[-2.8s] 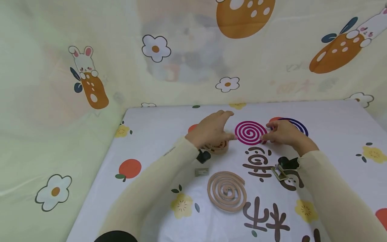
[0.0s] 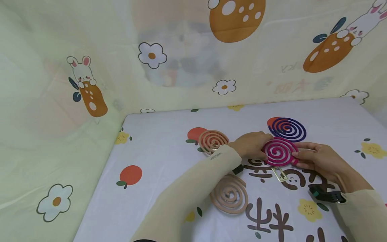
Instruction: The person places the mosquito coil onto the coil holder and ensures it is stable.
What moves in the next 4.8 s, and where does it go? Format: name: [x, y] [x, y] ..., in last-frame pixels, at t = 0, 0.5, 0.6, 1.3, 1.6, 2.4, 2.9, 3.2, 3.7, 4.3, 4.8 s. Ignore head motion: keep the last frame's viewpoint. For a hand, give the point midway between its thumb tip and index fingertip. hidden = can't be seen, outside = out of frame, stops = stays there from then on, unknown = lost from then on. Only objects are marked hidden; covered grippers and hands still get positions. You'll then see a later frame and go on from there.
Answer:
magenta mosquito coil: [280, 152] [289, 154] [290, 154] [302, 163] [304, 167] stops
beige mosquito coil: [229, 194] [229, 194] [229, 194] [229, 194] [229, 194] [229, 194] [229, 194] [229, 192] [230, 192] [234, 187] [241, 173]
left hand: [274, 149] [277, 154] [279, 155] [288, 160] [290, 160] [271, 151] [234, 179] [226, 189] [227, 189] [232, 185] [239, 174]
right hand: [295, 147] [307, 152] [309, 153] [322, 160] [325, 162] [303, 154] [255, 173] [247, 175] [243, 180] [247, 174] [252, 160]

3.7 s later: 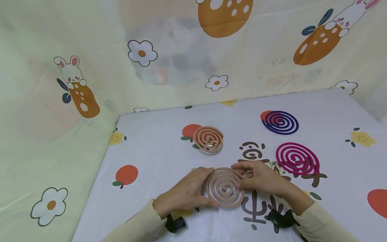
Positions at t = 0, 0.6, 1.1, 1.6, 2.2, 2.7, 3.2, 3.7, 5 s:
beige mosquito coil: [226, 187] [230, 181] [236, 168] [243, 154] [248, 145] [249, 139] [249, 134] stops
left hand: [222, 184] [227, 180] [233, 168] [240, 155] [246, 145] [246, 139] [247, 135] [246, 135] [244, 129]
right hand: [238, 174] [242, 168] [246, 154] [252, 143] [257, 135] [258, 129] [258, 125] [260, 124] [266, 122]

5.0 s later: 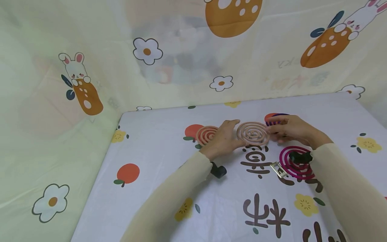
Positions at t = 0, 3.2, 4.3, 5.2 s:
magenta mosquito coil: [299, 162] [311, 168] [305, 183] [270, 183]
left hand: [248, 131] [215, 178] [217, 179] [219, 180]
right hand: [270, 125] [319, 158] [315, 168] [280, 168]

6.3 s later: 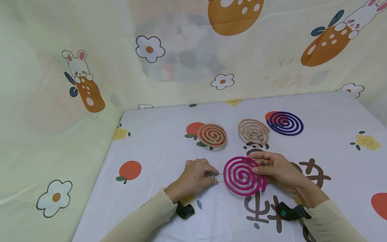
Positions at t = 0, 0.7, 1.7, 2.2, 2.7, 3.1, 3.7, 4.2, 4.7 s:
magenta mosquito coil: [244, 176] [234, 176] [230, 174] [226, 174] [222, 174] [221, 173] stops
left hand: [224, 176] [224, 176] [217, 182] [216, 187] stops
right hand: [254, 162] [244, 162] [240, 161] [237, 161] [234, 161] [233, 161] [232, 161] stops

